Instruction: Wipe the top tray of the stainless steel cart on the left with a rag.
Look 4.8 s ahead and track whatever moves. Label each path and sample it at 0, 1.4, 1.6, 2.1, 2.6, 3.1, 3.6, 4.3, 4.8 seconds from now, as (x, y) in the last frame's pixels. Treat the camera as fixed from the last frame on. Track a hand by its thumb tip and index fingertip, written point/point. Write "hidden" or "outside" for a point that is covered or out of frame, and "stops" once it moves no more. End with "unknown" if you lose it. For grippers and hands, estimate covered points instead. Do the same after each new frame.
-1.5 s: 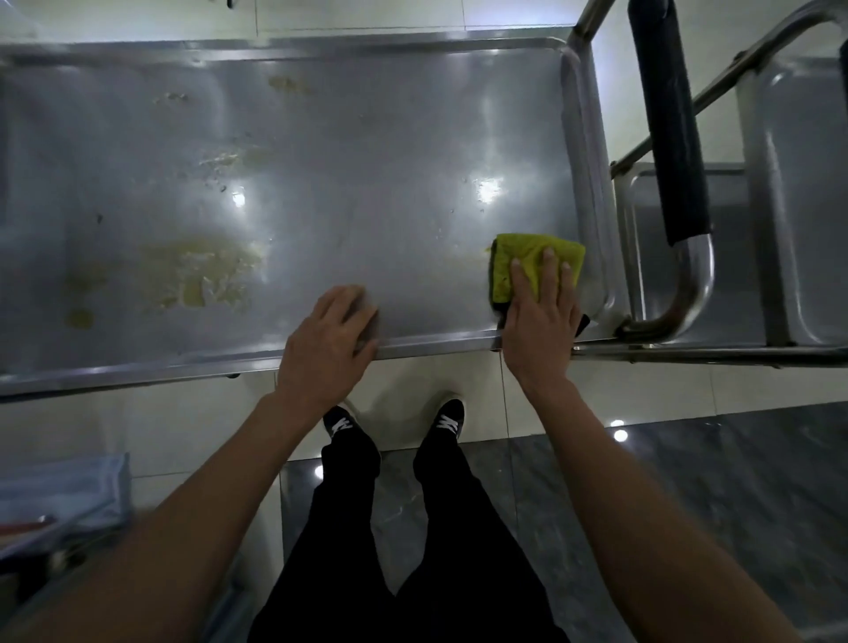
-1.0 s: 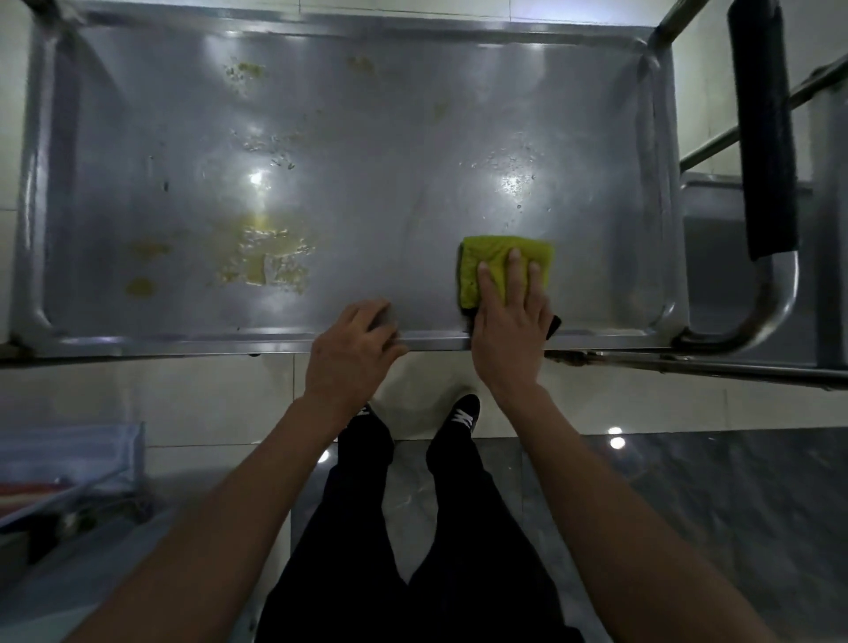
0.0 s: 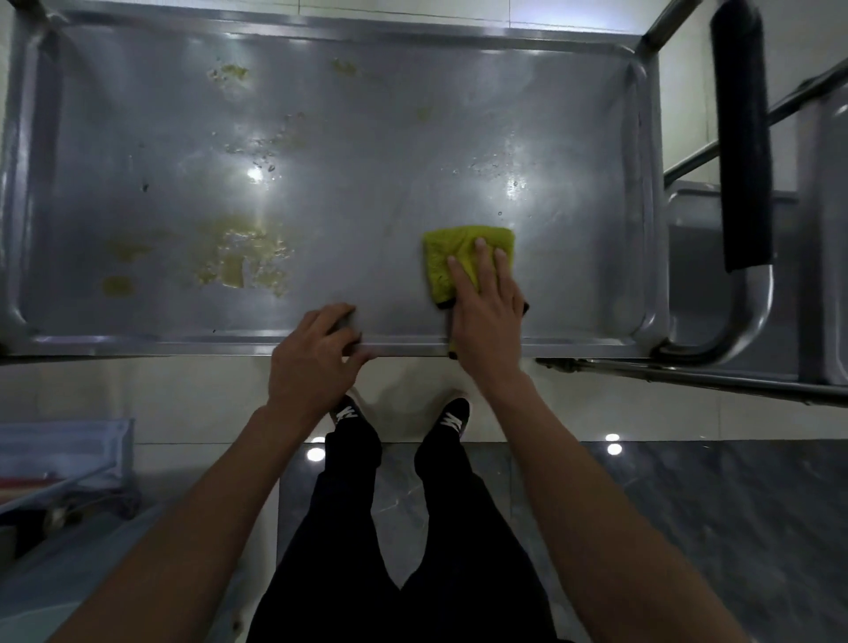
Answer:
yellow-green rag with black trim: (469, 266) (404, 210) (406, 208) (597, 207) (625, 191) (413, 145) (448, 130) (622, 126) (443, 78)
left hand: (370, 350)/(353, 345) (377, 288)/(378, 274) (374, 279)/(375, 276) (408, 244)/(395, 247) (407, 241)/(405, 233) (394, 245)/(402, 227) (402, 237)/(406, 223) (424, 199)/(417, 182) (422, 195)/(419, 177)
right hand: (461, 300)/(457, 262) (391, 246)/(385, 207) (403, 248)/(391, 208) (581, 233)/(584, 198) (602, 215)/(609, 183) (406, 184)/(390, 146) (455, 165)/(434, 129) (602, 149)/(606, 120) (437, 111)/(424, 80)

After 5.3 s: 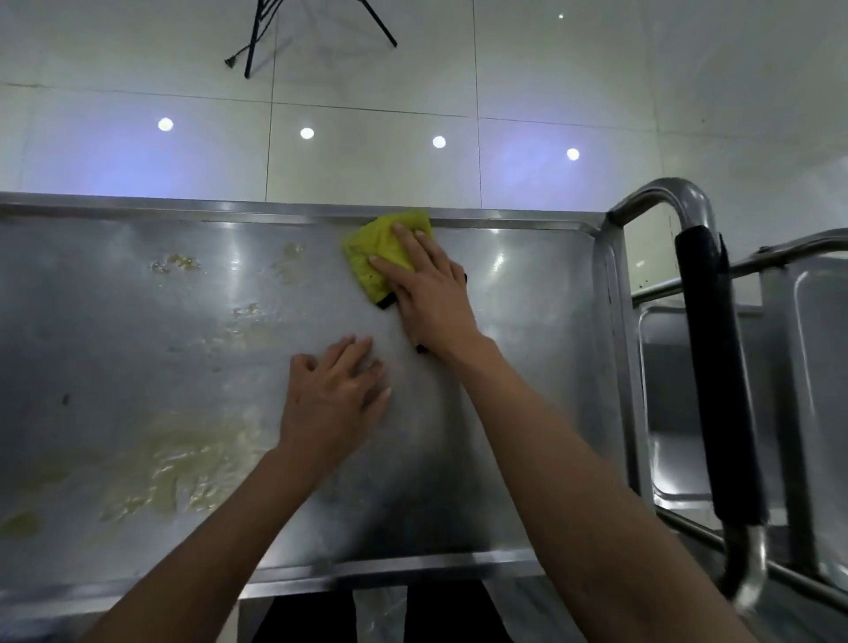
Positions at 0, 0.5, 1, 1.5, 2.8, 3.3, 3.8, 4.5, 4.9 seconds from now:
yellow-green rag with black trim: (391, 256) (603, 250) (418, 237) (340, 247) (448, 357) (423, 403) (410, 410) (390, 374) (351, 381)
left hand: (380, 390)/(376, 369) (400, 390)/(392, 366) (397, 391)/(393, 364) (387, 389)/(392, 351) (410, 401)/(413, 388) (412, 403)/(427, 372) (377, 412)/(375, 387) (309, 423)/(312, 393) (224, 425)/(235, 391)
right hand: (396, 283)/(374, 259) (592, 271)/(584, 242) (415, 268)/(399, 238) (353, 269)/(336, 255) (523, 303)/(523, 279) (463, 375)/(443, 352) (432, 408)/(433, 384) (352, 426)/(368, 391) (339, 412)/(371, 349)

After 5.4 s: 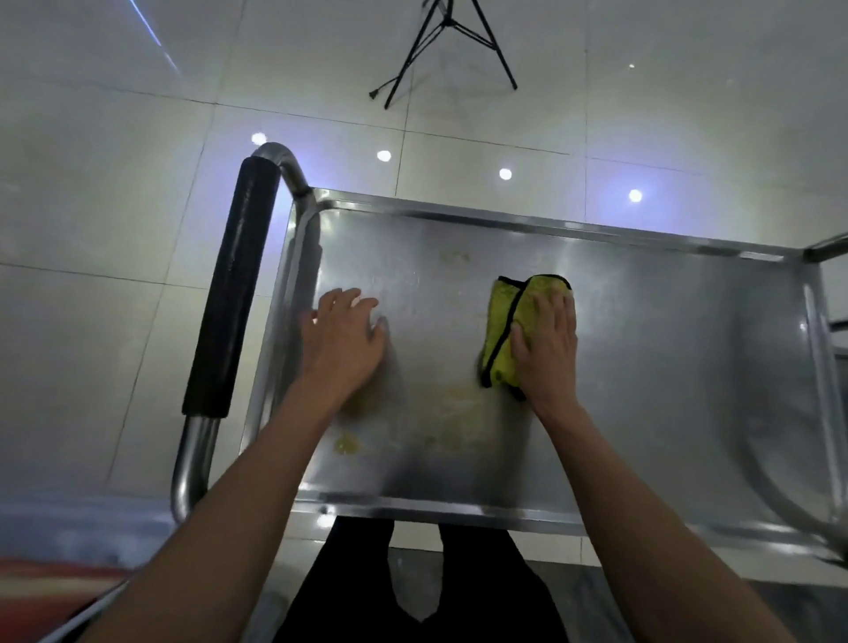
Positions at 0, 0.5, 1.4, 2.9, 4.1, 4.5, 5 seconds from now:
yellow-green rag with black trim: (522, 329) (527, 303) (403, 234) (526, 244) (363, 261) (498, 294) (537, 304)
left hand: (378, 321)/(372, 300) (362, 294)/(358, 278) (364, 306)/(355, 281) (346, 301)/(340, 283) (320, 330)/(310, 293) (329, 330)/(309, 295) (337, 391)/(329, 365)
right hand: (520, 325)/(539, 297) (512, 313)/(531, 283) (394, 240)/(404, 210) (521, 251)/(531, 222) (363, 270)/(361, 243) (496, 301)/(499, 272) (532, 312)/(534, 284)

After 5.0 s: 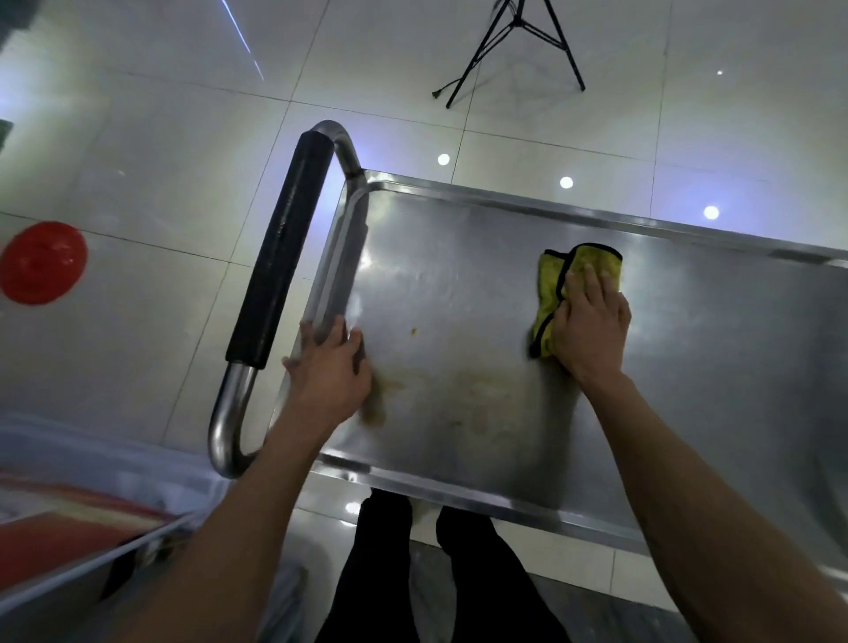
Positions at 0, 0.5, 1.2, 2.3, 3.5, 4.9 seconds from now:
yellow-green rag with black trim: (575, 297) (392, 289) (368, 288) (617, 373) (355, 352) (615, 426)
left hand: (363, 364)/(359, 340) (356, 360)/(354, 330) (352, 360)/(346, 331) (370, 380)/(360, 341) (328, 412)/(325, 367) (477, 467)/(461, 432)
right hand: (568, 305)/(573, 276) (386, 305)/(387, 273) (370, 310)/(364, 276) (609, 385)/(613, 351) (345, 394)/(347, 342) (615, 438)/(615, 403)

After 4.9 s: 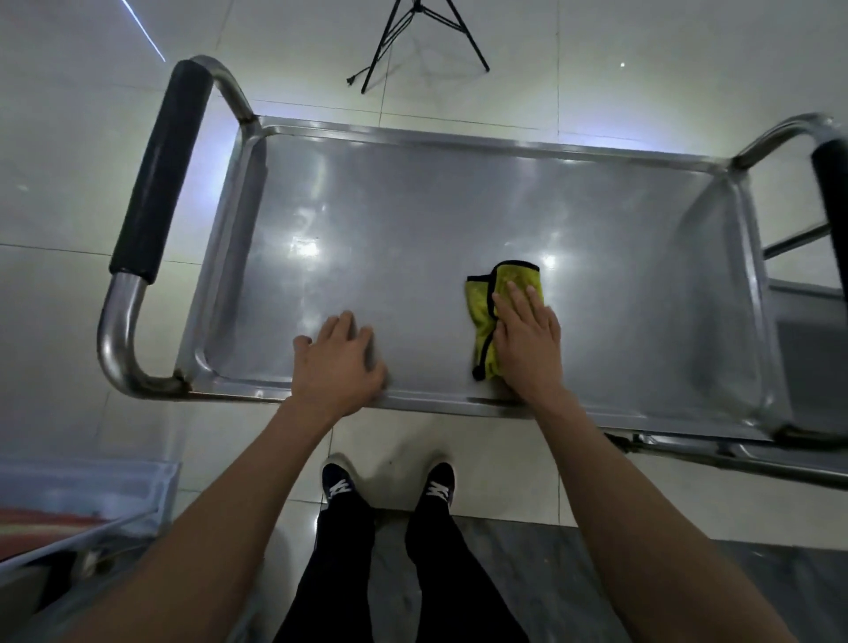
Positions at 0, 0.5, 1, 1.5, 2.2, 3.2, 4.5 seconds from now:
yellow-green rag with black trim: (502, 316) (458, 330) (396, 334) (287, 325) (219, 368) (265, 275) (284, 202)
left hand: (379, 363)/(365, 338) (368, 361)/(367, 333) (276, 403)/(275, 386) (231, 415)/(233, 393) (198, 434)/(211, 403) (248, 305)/(250, 292) (241, 250)/(243, 230)
right hand: (502, 324)/(501, 296) (452, 346)/(454, 312) (386, 351)/(391, 316) (278, 344)/(282, 310) (220, 381)/(211, 361) (267, 287)/(257, 266) (286, 207)/(279, 192)

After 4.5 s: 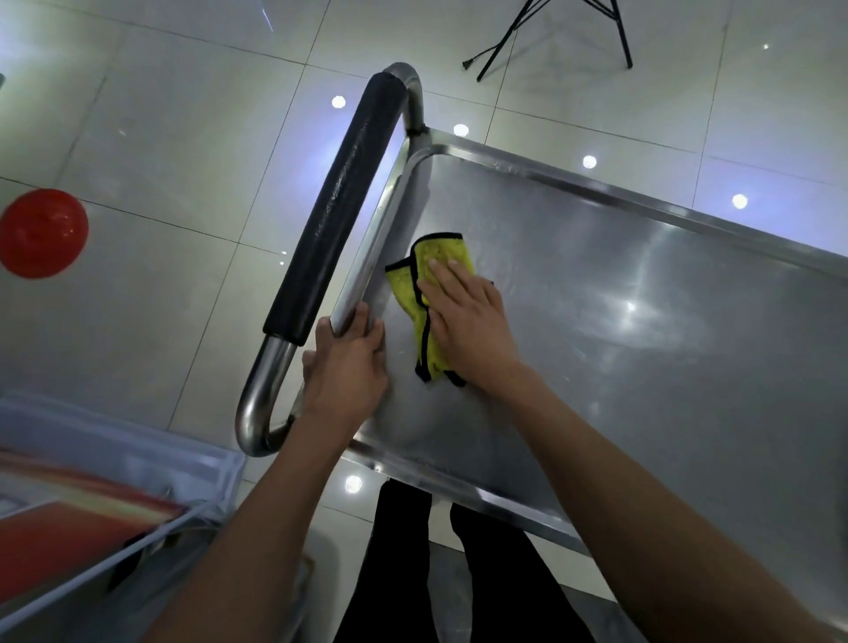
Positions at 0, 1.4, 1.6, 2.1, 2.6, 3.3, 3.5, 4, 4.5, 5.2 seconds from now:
yellow-green rag with black trim: (433, 301) (472, 284) (473, 282) (515, 220) (485, 385) (486, 433) (520, 399) (568, 223) (546, 329) (545, 444)
left hand: (377, 353)/(378, 321) (399, 350)/(385, 338) (421, 301)/(413, 297) (442, 313)/(412, 285) (444, 316)/(415, 280) (489, 317)/(501, 292) (483, 322)/(497, 294) (488, 319)/(500, 288) (487, 313)/(499, 293) (535, 332)/(540, 299)
right hand: (437, 311)/(427, 284) (477, 291)/(470, 265) (480, 284)/(471, 260) (518, 224)/(511, 201) (484, 399)/(478, 364) (494, 445)/(484, 416) (528, 412)/(518, 381) (575, 235)/(562, 210) (548, 342)/(538, 313) (548, 456)/(545, 420)

